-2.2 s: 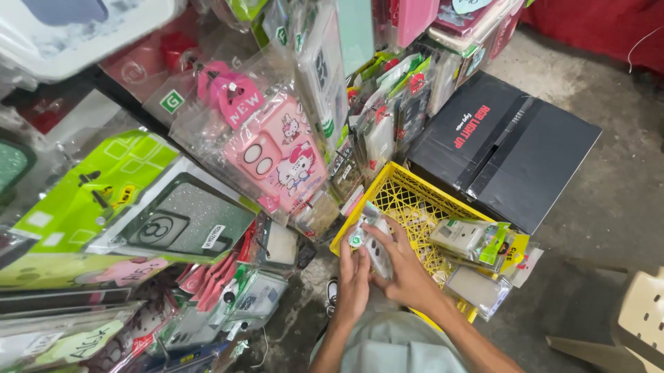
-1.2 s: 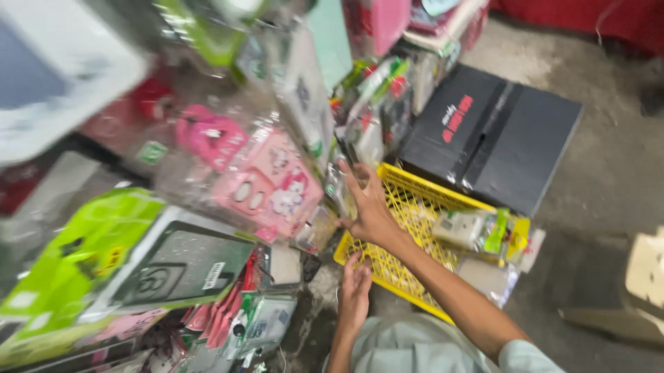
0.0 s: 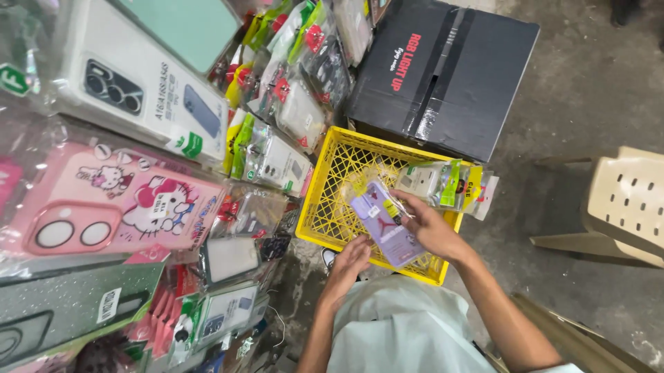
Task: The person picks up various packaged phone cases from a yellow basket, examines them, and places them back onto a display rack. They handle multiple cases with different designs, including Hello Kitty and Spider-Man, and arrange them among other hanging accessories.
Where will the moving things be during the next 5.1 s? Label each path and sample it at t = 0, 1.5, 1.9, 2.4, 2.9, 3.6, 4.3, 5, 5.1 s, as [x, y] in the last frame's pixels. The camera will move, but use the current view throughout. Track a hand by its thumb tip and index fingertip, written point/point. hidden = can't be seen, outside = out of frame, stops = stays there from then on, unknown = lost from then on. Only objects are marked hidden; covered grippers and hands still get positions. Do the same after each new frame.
packaged purple phone case: [385, 222] [345, 220] [263, 203] [246, 178] [256, 171] stops
clear phone case with white card and green label: [423, 182] [423, 182] [423, 182] [423, 182] [410, 184] [354, 222] [380, 225] [349, 203] [352, 200]
left hand: [365, 248]/[366, 237] [354, 253]/[349, 251] [341, 251]/[324, 227] [340, 253]/[332, 234] [353, 255]/[350, 237] [354, 233]/[349, 215] [325, 242]/[307, 217] [339, 240]/[326, 237] [344, 242]/[331, 237]
right hand: [400, 220]/[390, 194] [331, 248]/[364, 186] [294, 222]/[266, 165] [276, 213]/[264, 145] [419, 205]/[416, 172] [369, 269]/[376, 212] [410, 221]/[402, 209] [362, 238]/[360, 216] [358, 235]/[356, 219]

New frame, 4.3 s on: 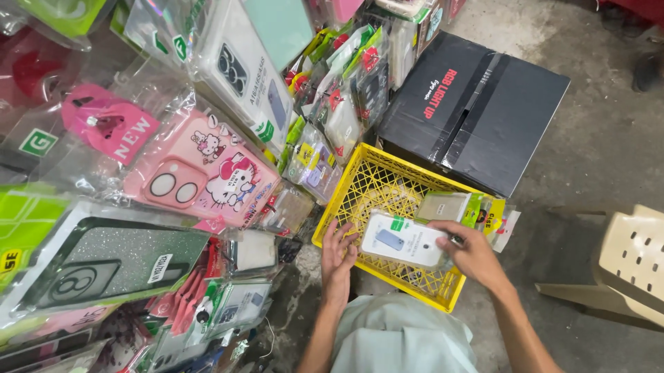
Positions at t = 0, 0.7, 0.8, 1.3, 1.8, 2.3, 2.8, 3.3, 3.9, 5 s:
clear phone case with white card and green label: [405, 240] [376, 215] [379, 213] [339, 207] [325, 187] [322, 170] stops
clear case in green CASE package: [450, 209] [450, 209] [450, 209] [450, 209] [450, 209] [447, 214] [428, 219] [415, 224] [382, 217] [296, 232]
left hand: [354, 247]/[337, 221] [363, 249]/[350, 244] [368, 251]/[356, 244] [353, 239]/[344, 231] [344, 216]/[335, 209] [346, 232]/[331, 220] [385, 244]/[379, 231] [390, 250]/[388, 236] [382, 267]/[368, 239] [323, 256]/[317, 249]
right hand: [436, 241]/[429, 227] [386, 249]/[386, 229] [383, 246]/[381, 231] [358, 235]/[361, 182] [357, 216]/[333, 166] [428, 230]/[433, 196] [449, 211]/[443, 204] [436, 186]/[446, 156] [387, 260]/[395, 232] [292, 253]/[284, 210]

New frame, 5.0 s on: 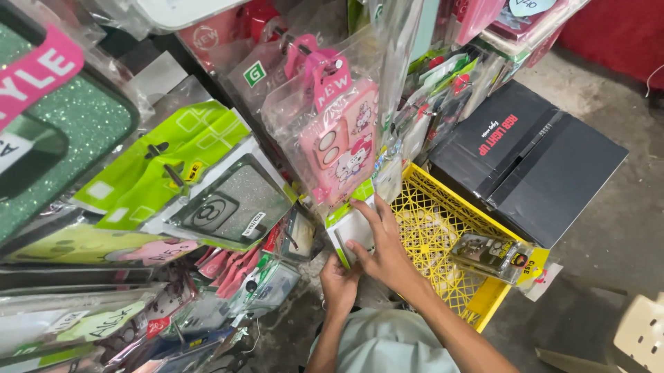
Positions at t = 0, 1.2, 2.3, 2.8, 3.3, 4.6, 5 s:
clear case in green CASE package: [353, 228] [350, 209] stops
packaged black cartoon-print case: [490, 256] [490, 256] [492, 248] [487, 252] [466, 255] [426, 204] [425, 150]
left hand: [360, 260]/[355, 251] [380, 267]/[377, 251] [415, 303]/[411, 273] [404, 301]/[393, 263] [403, 290]/[383, 256] [427, 265]/[424, 239] [436, 205]/[432, 205]
right hand: [348, 246]/[355, 202] [444, 232]/[471, 212] [511, 262]/[531, 241] [500, 261]/[505, 242] [480, 263]/[479, 250] [420, 214]/[449, 174] [413, 167]/[443, 123]

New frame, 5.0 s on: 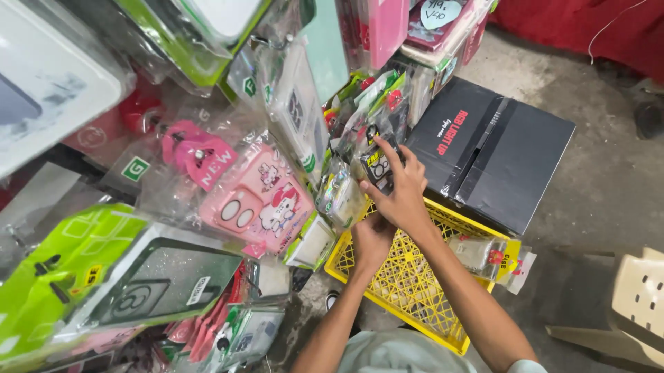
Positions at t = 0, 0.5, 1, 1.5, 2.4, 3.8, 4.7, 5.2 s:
packaged black cartoon-print case: [377, 166] [373, 167] [367, 153] stops
clear case with red tag: [475, 254] [475, 254] [478, 256] [478, 252] [464, 246] [410, 232] [402, 119] [398, 118]
left hand: [396, 218]/[393, 218] [373, 205]/[373, 193] [405, 246]/[398, 231] [433, 283]/[430, 268] [417, 278]/[416, 267] [403, 271]/[396, 263] [390, 300]/[384, 284] [391, 298]/[386, 284]
right hand: [361, 189]/[378, 143] [366, 190]/[376, 144] [501, 246]/[524, 228] [498, 253]/[517, 241] [473, 240]/[475, 235] [412, 246]/[444, 214] [386, 145]/[413, 94] [380, 145]/[409, 100]

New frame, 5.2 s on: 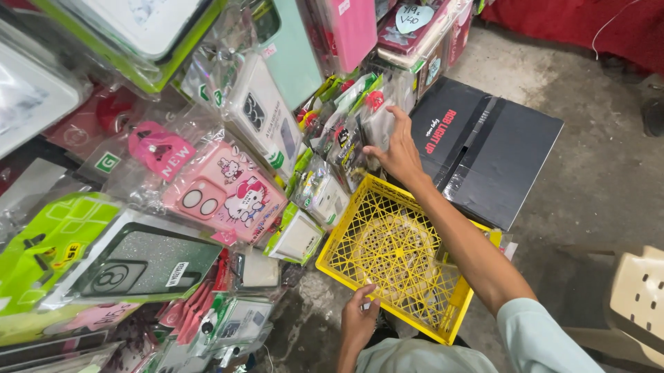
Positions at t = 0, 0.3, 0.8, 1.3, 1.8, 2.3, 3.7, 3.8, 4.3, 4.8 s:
black case with yellow CASE header: [458, 251] [458, 251] [480, 250] [472, 247] [417, 274] [383, 231] [357, 162] [354, 159] [351, 167] [351, 157]
left hand: [379, 300]/[375, 286] [392, 305]/[388, 291] [434, 302]/[434, 287] [425, 295]/[427, 281] [414, 288]/[408, 273] [390, 256]/[387, 246] [371, 182]/[364, 169] [372, 181]/[365, 170] [365, 191]/[356, 180] [376, 244]/[367, 233]
right hand: [364, 150]/[391, 106] [423, 178]/[437, 154] [486, 256]/[512, 235] [481, 253]/[491, 234] [427, 256]/[418, 238] [380, 252]/[385, 209] [349, 185]/[358, 141] [347, 182]/[354, 139] [357, 191]/[355, 152] [482, 234]/[498, 210]

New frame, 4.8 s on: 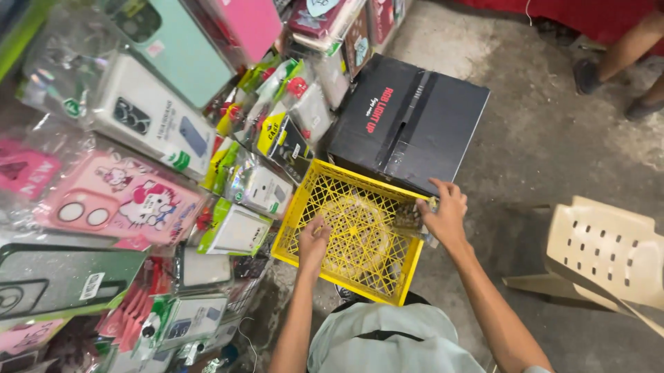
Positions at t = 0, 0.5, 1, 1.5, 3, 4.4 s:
black case with purple pattern: [412, 216] [414, 212] [406, 214] [369, 214] [259, 196] [260, 190]
clear case with blue camera rim and red tag: hidden hidden hidden hidden [378, 233] [417, 212]
left hand: [327, 225]/[319, 216] [352, 249]/[353, 238] [352, 251]/[352, 241] [362, 256]/[352, 233] [282, 217]/[269, 207] [392, 260]/[393, 250]
right hand: [419, 203]/[430, 179] [422, 221]/[439, 192] [424, 204]/[430, 197] [386, 222]/[383, 219] [266, 210]/[239, 177] [424, 215]/[428, 211]

